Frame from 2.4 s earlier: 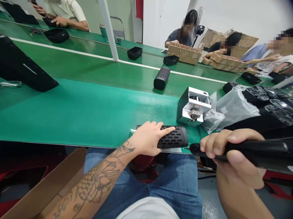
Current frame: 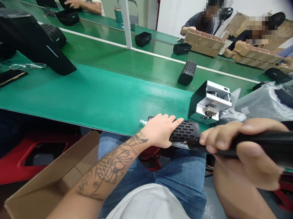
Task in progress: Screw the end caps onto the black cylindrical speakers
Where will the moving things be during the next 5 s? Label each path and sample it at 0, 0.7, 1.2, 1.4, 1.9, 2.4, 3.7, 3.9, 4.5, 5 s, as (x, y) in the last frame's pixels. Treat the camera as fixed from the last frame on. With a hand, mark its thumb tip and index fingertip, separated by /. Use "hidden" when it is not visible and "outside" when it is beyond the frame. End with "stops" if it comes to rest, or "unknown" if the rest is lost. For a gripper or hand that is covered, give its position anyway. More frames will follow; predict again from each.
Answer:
black electric screwdriver: (247, 145) (227, 133) (233, 131) (269, 105) (268, 103) hidden (162, 132) (201, 129) (260, 103) outside
black perforated cylindrical speaker: (176, 130) (173, 130) (176, 130) (174, 130) (176, 130) (169, 131) (165, 133) (172, 130) (177, 140) (178, 138)
left hand: (171, 141)/(182, 120) (173, 141)/(182, 121) (171, 141)/(182, 120) (171, 140)/(182, 120) (179, 133)/(182, 114) (172, 115)/(170, 109) (173, 116)/(170, 110) (164, 120)/(165, 113) (167, 167)/(174, 151) (172, 147)/(188, 130)
right hand: (251, 149)/(256, 136) (187, 133)/(196, 132) (208, 125)/(222, 120) (253, 97)/(262, 95) (243, 96)/(248, 98) unknown

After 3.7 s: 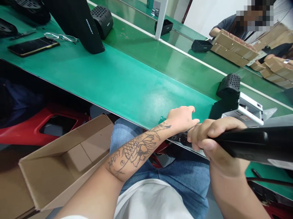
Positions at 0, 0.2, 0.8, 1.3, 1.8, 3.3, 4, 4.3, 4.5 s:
black electric screwdriver: (245, 144) (290, 151) outside outside outside outside outside outside outside
black perforated cylindrical speaker: (184, 135) (196, 134) (197, 145) (197, 143) (197, 132) (197, 132) (199, 133) (196, 133) (195, 132)
left hand: (198, 120)/(194, 113) (190, 122)/(189, 115) (182, 168)/(196, 155) (189, 151)/(210, 138) (201, 148)/(205, 124) (203, 148)/(204, 124) (189, 142)/(201, 123) stops
right hand: (204, 147)/(219, 143) outside (287, 117)/(291, 121) outside outside (275, 114)/(283, 121) (279, 150)/outside (251, 143)/(268, 144) (244, 143)/(261, 144)

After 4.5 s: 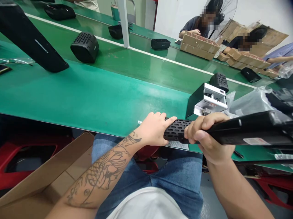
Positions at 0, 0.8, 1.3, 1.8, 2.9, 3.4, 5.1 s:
black electric screwdriver: (236, 131) (269, 104) (261, 113) (220, 118) (215, 118) (217, 111) hidden
black perforated cylindrical speaker: (172, 130) (176, 128) (176, 128) (167, 129) (163, 131) (154, 100) (70, 35)
black perforated cylindrical speaker: (85, 47) (85, 47) (85, 47) (85, 47) (85, 47) (85, 47) (108, 41)
left hand: (167, 141)/(175, 119) (167, 140)/(174, 120) (159, 141)/(163, 114) (160, 143)/(158, 117) (155, 143)/(157, 118) (141, 117)/(132, 98) (115, 60)/(100, 53)
right hand: (193, 132)/(206, 130) (241, 95)/(246, 99) (247, 99)/(254, 103) (173, 123)/(179, 115) (176, 132)/(182, 120) (222, 112)/(205, 111) unknown

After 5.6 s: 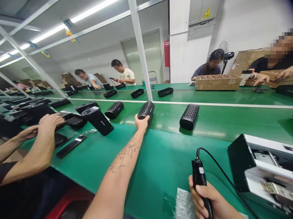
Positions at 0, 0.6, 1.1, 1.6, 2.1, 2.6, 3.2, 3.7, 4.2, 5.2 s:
black electric screwdriver: (201, 182) outside outside hidden hidden hidden hidden outside hidden hidden
black perforated cylindrical speaker: (146, 111) outside outside outside outside outside outside outside outside outside
left hand: (149, 116)/(139, 113) outside/(177, 197) outside/(185, 204) outside/(185, 203) outside/(185, 203) outside/(185, 202) outside/(185, 203) outside/(186, 199) outside/(187, 201) outside/(188, 202)
right hand: (197, 185)/(191, 185) outside outside unknown

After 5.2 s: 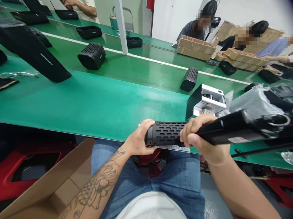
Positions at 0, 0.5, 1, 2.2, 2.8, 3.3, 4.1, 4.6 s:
black electric screwdriver: (222, 131) (248, 100) (251, 128) (189, 124) (262, 133) (248, 103) (275, 144) (262, 142)
black perforated cylindrical speaker: (168, 134) (173, 134) (173, 134) (163, 135) (169, 134) (174, 132) (172, 131) (171, 132)
left hand: (154, 145)/(155, 122) (155, 146)/(155, 124) (156, 147)/(155, 123) (158, 147)/(156, 125) (159, 150)/(150, 134) (176, 158)/(194, 153) (181, 143)/(177, 121) (182, 143)/(177, 122)
right hand: (186, 139)/(197, 132) (228, 93)/(232, 99) (255, 108)/(266, 112) (153, 135)/(165, 130) (236, 124)/(241, 114) (228, 98)/(232, 100) (229, 134)/(239, 134) (218, 136)/(231, 139)

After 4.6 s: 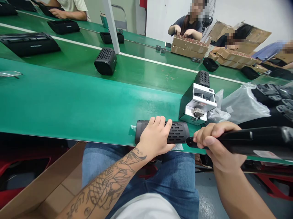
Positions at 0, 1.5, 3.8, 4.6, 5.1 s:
black electric screwdriver: (243, 141) (239, 151) (189, 142) (175, 128) (195, 145)
black perforated cylindrical speaker: (163, 132) (169, 134) (162, 135) (155, 134) (156, 135)
left hand: (174, 143)/(169, 122) (166, 147)/(168, 122) (152, 150)/(148, 122) (152, 148)/(151, 124) (151, 152)/(148, 122)
right hand: (203, 136)/(215, 139) (230, 143)/(239, 135) (192, 160)/(193, 136) (139, 144)/(148, 136) (153, 167)/(161, 145)

